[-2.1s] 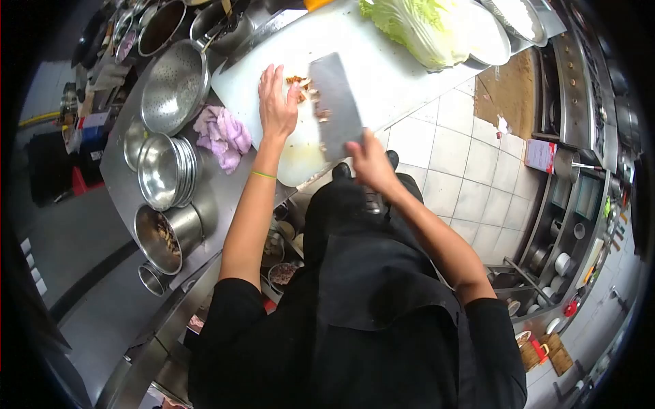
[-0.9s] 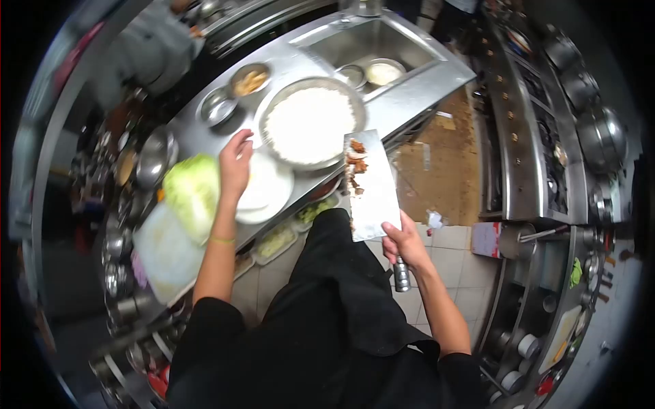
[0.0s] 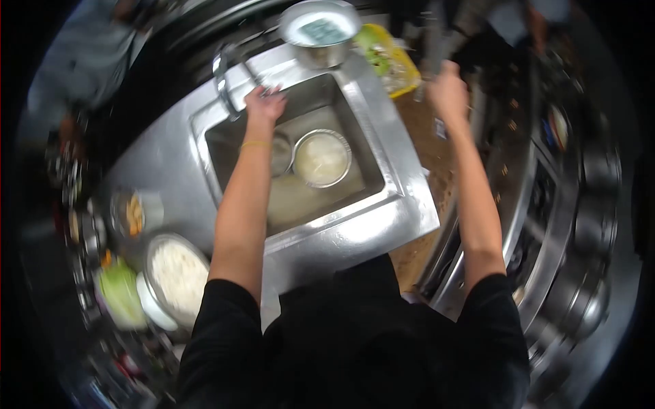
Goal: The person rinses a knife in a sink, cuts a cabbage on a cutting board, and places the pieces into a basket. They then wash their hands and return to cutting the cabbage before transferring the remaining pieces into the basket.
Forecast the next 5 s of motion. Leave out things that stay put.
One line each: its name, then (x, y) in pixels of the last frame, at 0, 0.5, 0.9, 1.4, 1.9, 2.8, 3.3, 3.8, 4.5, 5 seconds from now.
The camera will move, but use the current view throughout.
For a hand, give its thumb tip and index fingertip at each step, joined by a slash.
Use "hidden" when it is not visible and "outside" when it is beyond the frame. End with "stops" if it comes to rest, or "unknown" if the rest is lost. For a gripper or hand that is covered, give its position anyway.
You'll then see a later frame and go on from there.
steel cleaver: (437, 46) (298, 171) (290, 151) (270, 151) (288, 179) (337, 175) (147, 276) (97, 308) (104, 290) (104, 290)
small steel bowl: (121, 215) (121, 215) (121, 215) (121, 215) (121, 215) (121, 215) (121, 215) (121, 215) (121, 217) (112, 258)
left hand: (261, 83)/(272, 85) (258, 137)/(268, 139) (300, 141)/(278, 134) (276, 142)/(258, 133) (261, 140)/(261, 137) (289, 236)/(282, 243) (238, 380)/(237, 372) (194, 373)/(188, 367) (148, 349)/(145, 340) (135, 371)/(130, 355)
right hand: (437, 77)/(446, 67) (313, 175)/(307, 174) (316, 160)/(307, 160) (286, 157)/(281, 152) (298, 173)/(292, 162) (373, 158)/(363, 155) (198, 350)/(192, 343) (100, 309)/(98, 308) (128, 236)/(126, 223) (108, 256)/(109, 253)

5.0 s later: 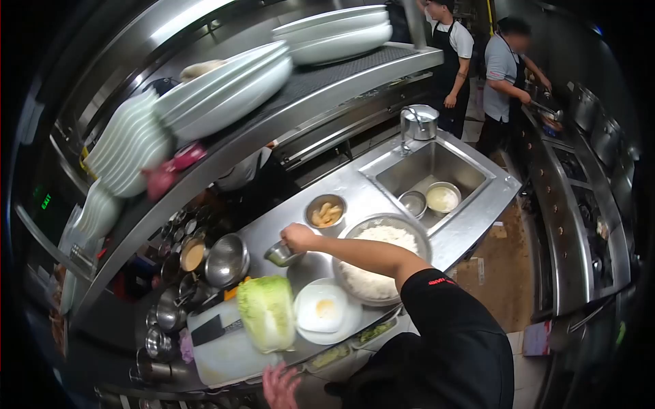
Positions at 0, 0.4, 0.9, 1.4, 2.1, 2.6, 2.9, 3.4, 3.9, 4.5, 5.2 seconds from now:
small steel bowl: (283, 253) (385, 293) (443, 272) (446, 199) (412, 194) (435, 189) (441, 187) (469, 181) hidden hidden hidden
curved steel faucet: (408, 123) (408, 123) (408, 123) (408, 123) (408, 123) (395, 133) (408, 125) stops
left hand: (278, 380)/(271, 363) (372, 317)/(370, 303) (448, 286)/(442, 280) (456, 205)/(448, 207) (425, 194)/(421, 195) (436, 197)/(423, 182) (440, 198)/(430, 177) (468, 296)/(445, 288) outside outside (252, 339)/(257, 329)
right hand: (288, 241)/(289, 239) (438, 271)/(427, 273) (479, 31)/(482, 53) (435, 138)/(435, 148) (412, 165)/(410, 162) (406, 152)/(407, 160) (452, 172)/(438, 160) (476, 170)/(465, 166) (252, 222)/(250, 228) (188, 385)/(184, 382) (283, 332)/(293, 325)

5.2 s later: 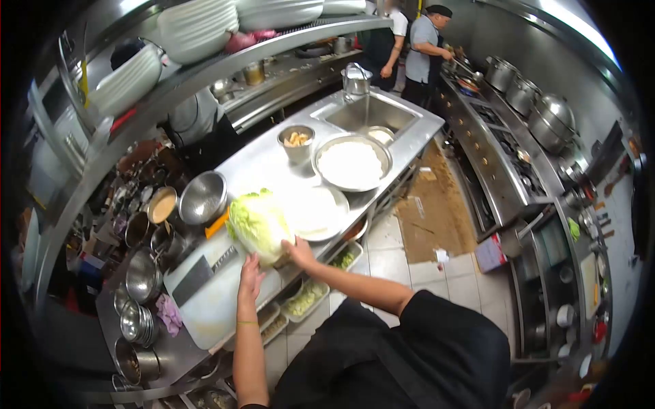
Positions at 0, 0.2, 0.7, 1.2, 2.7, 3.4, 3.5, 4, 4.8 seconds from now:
napa cabbage: (261, 226) (259, 226) (253, 225) (229, 256) (233, 291) (216, 296) (212, 297) (241, 281) (232, 294)
long knife with orange handle: (207, 233) (207, 233) (207, 233) (207, 233) (207, 233) (207, 236) (210, 235) (290, 200) (318, 254)
left hand: (255, 252)/(253, 248) (248, 239)/(254, 236) (245, 241)/(250, 239) (236, 301)/(243, 281) (252, 308)/(231, 294) (225, 292)/(225, 287) (222, 293)/(221, 284) (252, 274)/(242, 265) (213, 279)/(218, 283)
right hand: (282, 239)/(288, 235) (278, 234)/(283, 228) (270, 239)/(281, 222) (283, 283)/(272, 252) (238, 264)/(229, 262) (219, 228)/(203, 231) (221, 227)/(203, 233) (328, 212)/(315, 193) (341, 264)/(344, 255)

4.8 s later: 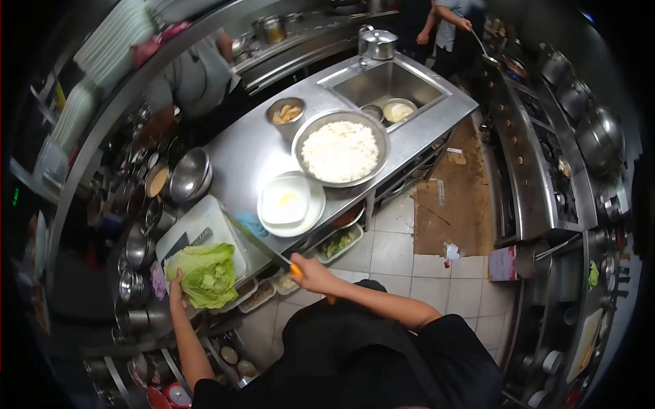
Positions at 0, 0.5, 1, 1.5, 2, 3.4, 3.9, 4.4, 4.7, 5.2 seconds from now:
long knife with orange handle: (274, 256) (295, 255) (296, 227) (324, 224) (279, 274) (288, 263) (365, 277) (470, 259) (465, 197) (417, 155)
cabbage stem trimmings: hidden hidden hidden hidden hidden hidden (242, 231) (242, 243) (256, 255) (371, 105)
left hand: (180, 263)/(189, 264) (180, 274)/(179, 276) (183, 259)/(170, 247) (201, 267)/(184, 240) (212, 273)/(189, 251) (208, 269)/(189, 243) (250, 232)/(239, 220) (232, 230)/(230, 225) (239, 251)/(236, 254) (364, 91)/(361, 91)
right hand: (291, 274)/(296, 264) (305, 277)/(300, 263) (254, 258)/(260, 256) (259, 264)/(267, 251) (240, 294)/(243, 292) (259, 263)/(261, 256) (306, 260)/(301, 253) (450, 221)/(440, 211) (463, 184)/(458, 182) (428, 114)/(427, 118)

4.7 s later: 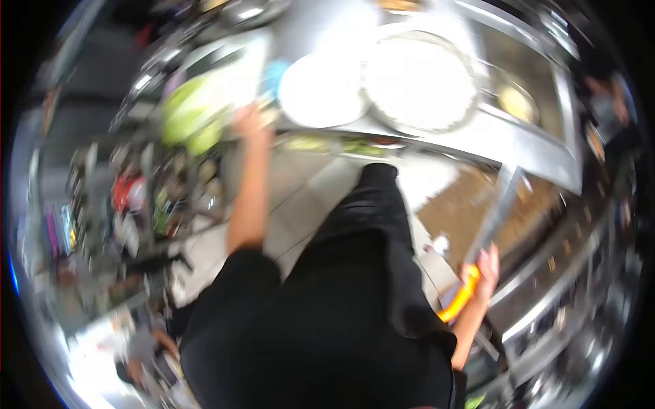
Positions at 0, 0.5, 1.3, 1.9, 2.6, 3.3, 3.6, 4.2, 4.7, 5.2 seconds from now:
napa cabbage: (196, 112) (196, 112) (196, 112) (196, 112) (198, 110) (182, 110) (186, 110) (189, 104) (207, 89) (201, 95)
long knife with orange handle: (485, 237) (533, 146) (599, 202) (526, 165) (262, 68) (167, 87) (175, 74) (239, 53) (267, 97) (240, 89)
cabbage stem trimmings: (266, 115) (491, 79) (593, 88) hidden hidden hidden hidden hidden hidden hidden
left hand: (252, 103)/(249, 103) (497, 58)/(494, 55) (599, 94)/(592, 77) (436, 197)/(430, 177) (184, 110)/(180, 129) (167, 119)/(161, 119) (175, 113)/(167, 110) (187, 105)/(166, 107) (205, 82)/(205, 56) (198, 102)/(204, 75)
right hand: (484, 248)/(486, 238) (536, 145)/(531, 146) (601, 216)/(597, 212) (540, 191)/(535, 176) (275, 68)/(274, 61) (162, 91)/(165, 84) (168, 77)/(174, 66) (243, 58)/(248, 55) (273, 106)/(278, 98) (247, 113)/(250, 103)

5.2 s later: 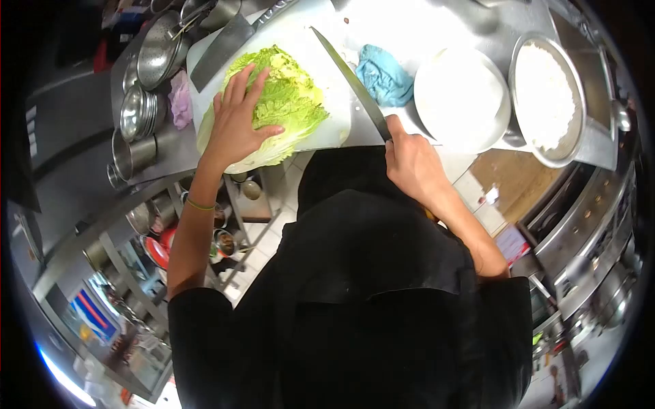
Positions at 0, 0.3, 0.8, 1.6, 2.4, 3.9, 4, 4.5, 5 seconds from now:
napa cabbage: (264, 108) (266, 110) (264, 113) (264, 118) (262, 111) (261, 128) (261, 126) (262, 129) (251, 120)
long knife with orange handle: (363, 99) (295, 101) (287, 93) (332, 150) (318, 127) (286, 94) (288, 92) (302, 112) (311, 123)
left hand: (268, 123)/(268, 76) (264, 102)/(262, 87) (263, 102)/(264, 88) (256, 93)/(261, 80) (273, 120)/(281, 102) (272, 154)/(280, 107) (269, 152)/(276, 106) (268, 148)/(275, 98) (255, 121)/(250, 73)
right hand: (394, 142)/(394, 125) (349, 175)/(329, 127) (326, 141)/(311, 102) (351, 209)/(349, 172) (335, 184)/(333, 149) (312, 131)/(311, 117) (312, 129)/(313, 119) (328, 161)/(329, 142) (332, 174)/(332, 154)

